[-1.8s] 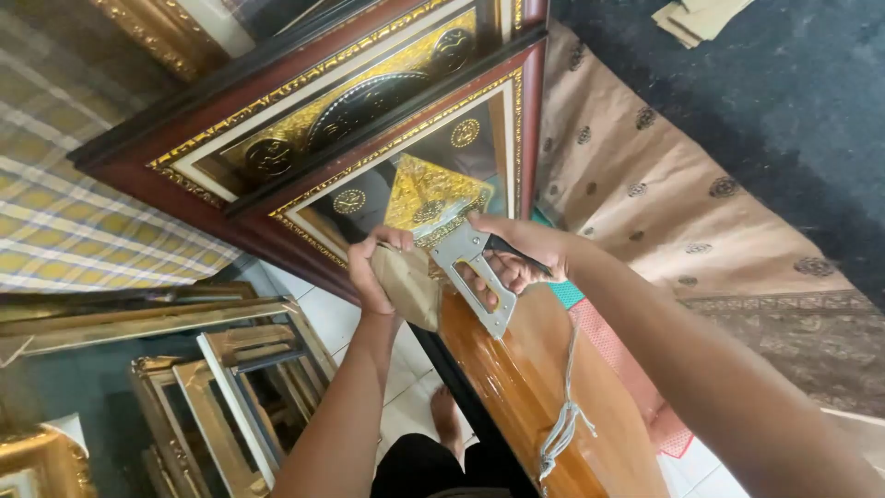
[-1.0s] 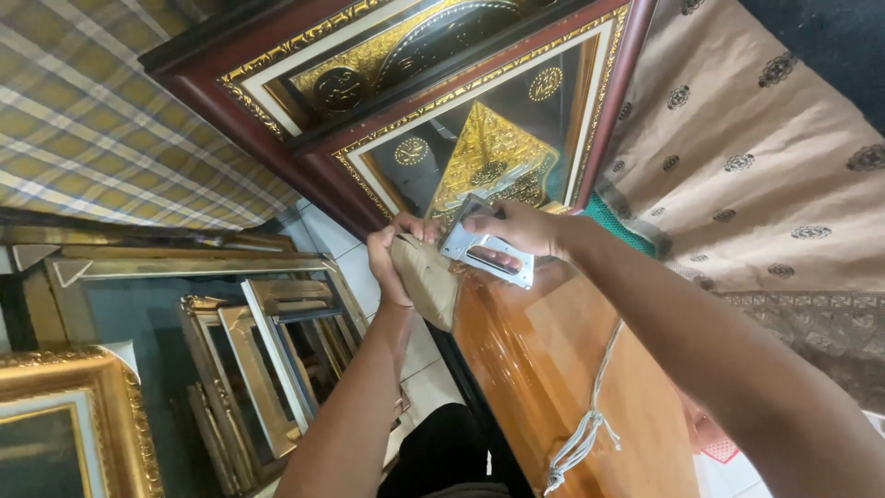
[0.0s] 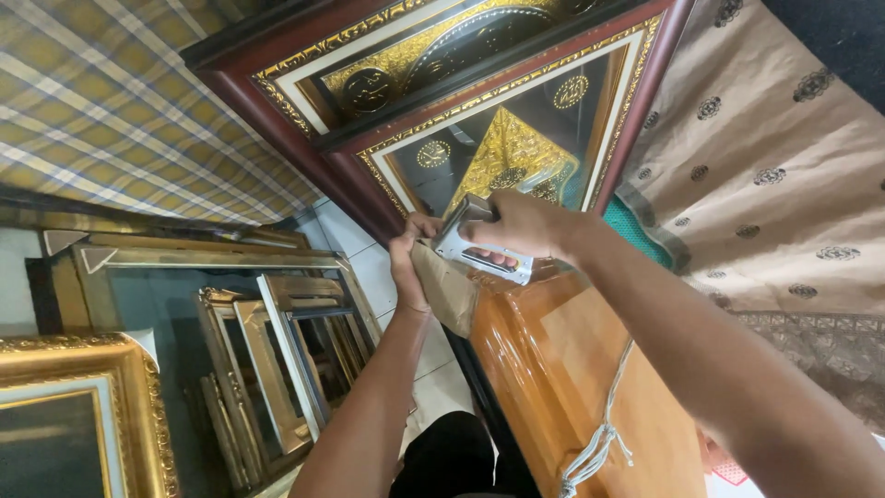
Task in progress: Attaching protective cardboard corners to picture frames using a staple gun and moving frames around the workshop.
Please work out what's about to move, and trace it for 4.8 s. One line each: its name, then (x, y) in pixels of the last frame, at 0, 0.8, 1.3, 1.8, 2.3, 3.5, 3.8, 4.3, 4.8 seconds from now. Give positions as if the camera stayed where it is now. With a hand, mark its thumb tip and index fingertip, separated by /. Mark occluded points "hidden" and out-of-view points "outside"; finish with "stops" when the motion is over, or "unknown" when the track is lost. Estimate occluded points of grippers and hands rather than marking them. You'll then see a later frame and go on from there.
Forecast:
silver staple gun: (481, 242) (568, 201) (824, 164) outside outside stops
large maroon frame with gold boat calligraphy: (588, 394) (628, 406) outside outside outside outside outside outside outside
folded cardboard corner protector: (447, 288) (491, 275) (679, 190) outside outside outside outside outside outside
left hand: (409, 232)/(426, 237) (491, 221)/(476, 220) (780, 111)/(765, 78) outside outside outside outside outside outside
right hand: (464, 237)/(478, 249) (589, 235)/(579, 222) (842, 203)/(860, 174) outside outside outside outside outside unknown

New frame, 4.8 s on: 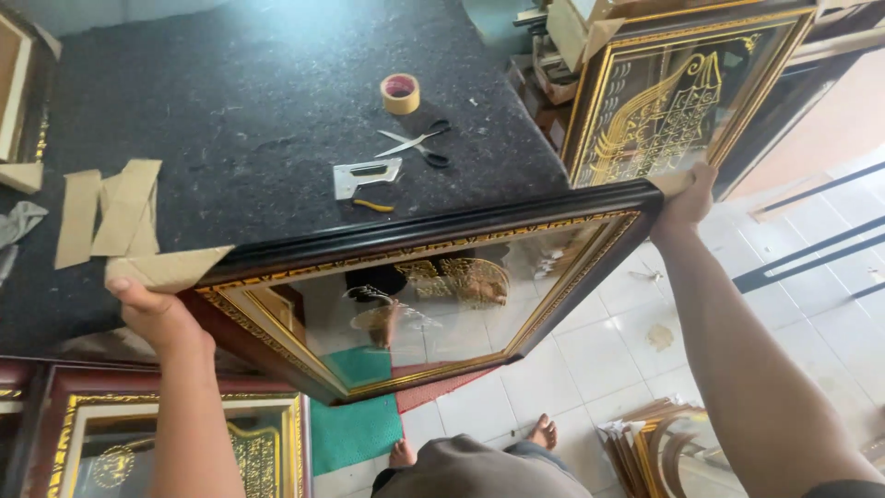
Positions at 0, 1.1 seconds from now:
large maroon frame with gold boat calligraphy: (429, 297) (812, 100)
folded cardboard corner protector: (169, 268) (627, 58)
left hand: (112, 283)/(154, 267) (633, 45)/(604, 72)
right hand: (694, 167)/(688, 179) outside

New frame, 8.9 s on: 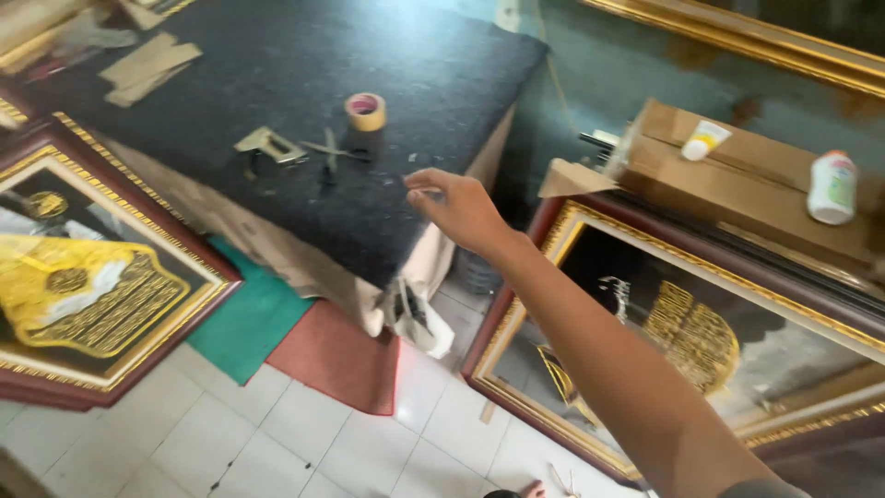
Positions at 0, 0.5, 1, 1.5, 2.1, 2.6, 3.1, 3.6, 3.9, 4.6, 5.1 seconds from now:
small maroon frame with gold triangular calligraphy: (83, 270) (83, 270) (83, 270) (83, 270) (77, 281) (108, 283) (104, 300) (182, 312) (239, 306) (262, 290) (262, 283)
right hand: (413, 197)/(406, 184) (387, 390)/(396, 385) unknown

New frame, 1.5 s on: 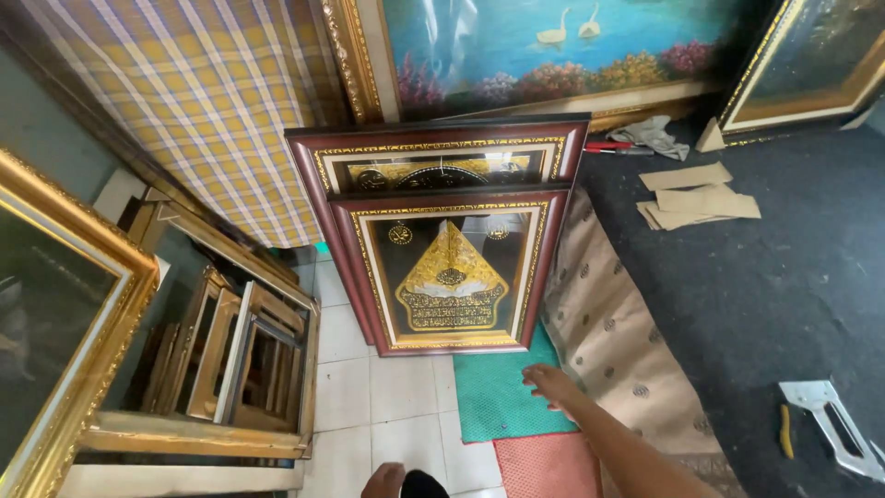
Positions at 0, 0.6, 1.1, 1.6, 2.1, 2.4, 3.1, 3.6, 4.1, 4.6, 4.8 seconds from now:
small maroon frame with gold triangular calligraphy: (451, 274) (448, 277) (461, 293) (457, 316) (501, 384) (549, 430) (568, 420) (579, 421) (581, 424) (588, 425) (593, 415)
left hand: (398, 466)/(403, 467) (402, 214)/(397, 193) (404, 239)/(406, 219) (405, 235)/(411, 234) (483, 297)/(502, 290) (539, 338)/(562, 334) (578, 325)/(596, 330) (597, 334)/(631, 318) (594, 342)/(625, 328) (584, 332)/(606, 313) (604, 298)/(625, 275)
right hand: (526, 368)/(523, 373) (464, 210)/(464, 194) (476, 221)/(469, 218) (494, 260)/(494, 257) (586, 383)/(580, 373) (638, 460)/(636, 443) (645, 430)/(648, 423) (664, 435)/(685, 424) (678, 441)/(691, 424) (683, 386)/(682, 375) (683, 337)/(683, 329)

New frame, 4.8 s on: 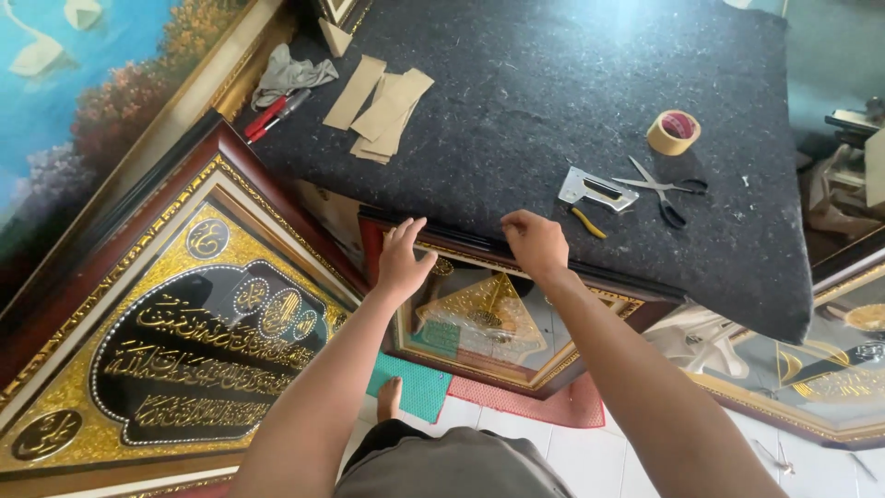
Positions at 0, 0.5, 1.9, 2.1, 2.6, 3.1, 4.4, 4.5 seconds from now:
small maroon frame with gold triangular calligraphy: (491, 315) (491, 315) (491, 315) (491, 315) (476, 303) (472, 306) (465, 326) (463, 330)
brown cardboard strip: (393, 105) (393, 105) (550, 150) (588, 229) (654, 313) (649, 317) (653, 338) (650, 339)
left hand: (433, 257)/(424, 222) (345, 190)/(331, 170) (462, 203)/(467, 198) (517, 233)/(525, 224) (626, 308)/(630, 271) (648, 325)/(635, 284) (680, 354)/(645, 331) (678, 354)/(646, 334)
right hand: (510, 231)/(502, 223) (390, 160)/(391, 153) (560, 201)/(578, 193) (618, 266)/(629, 256) (686, 359)/(694, 345) (699, 351)/(697, 345) (664, 359)/(681, 332) (657, 359)/(669, 330)

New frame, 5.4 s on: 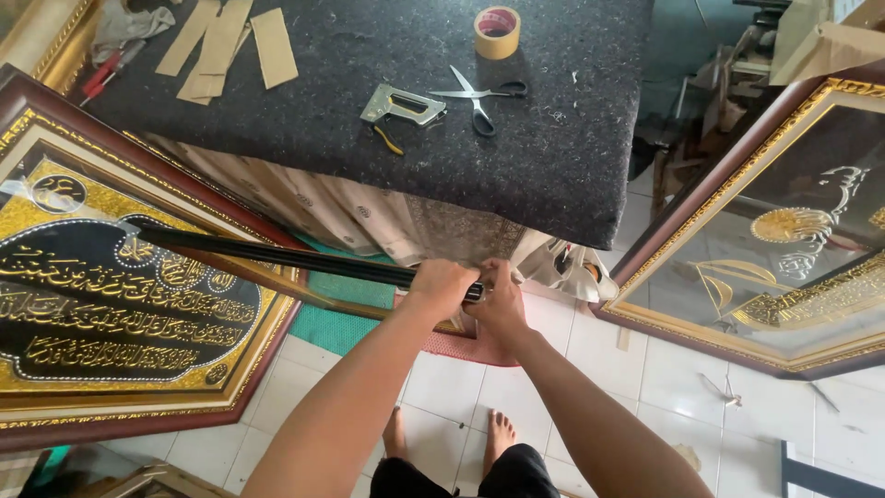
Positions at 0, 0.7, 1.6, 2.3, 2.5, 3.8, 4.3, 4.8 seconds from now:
silver staple gun: (401, 107) (401, 107) (401, 107) (388, 127) (375, 151) (489, 407) (493, 377) (498, 390)
small maroon frame with gold triangular calligraphy: (325, 277) (334, 275) (320, 279) (313, 281) (317, 292) (368, 364) (365, 374) (356, 375)
brown cardboard strip: hidden hidden (488, 285) hidden hidden (454, 428) (477, 407) (471, 417)
left hand: (454, 300)/(462, 290) (452, 286)/(464, 275) (455, 301)/(462, 303) (470, 316)/(468, 320) (459, 330)/(458, 334) (430, 447)/(442, 435) (460, 438)/(471, 421) (456, 435)/(463, 421)
right hand: (463, 310)/(485, 268) (459, 295)/(483, 260) (429, 182)/(427, 166) (374, 152)/(406, 130) (381, 177)/(390, 155) (458, 383)/(473, 393) (498, 375)/(482, 373) (475, 383)/(486, 387)

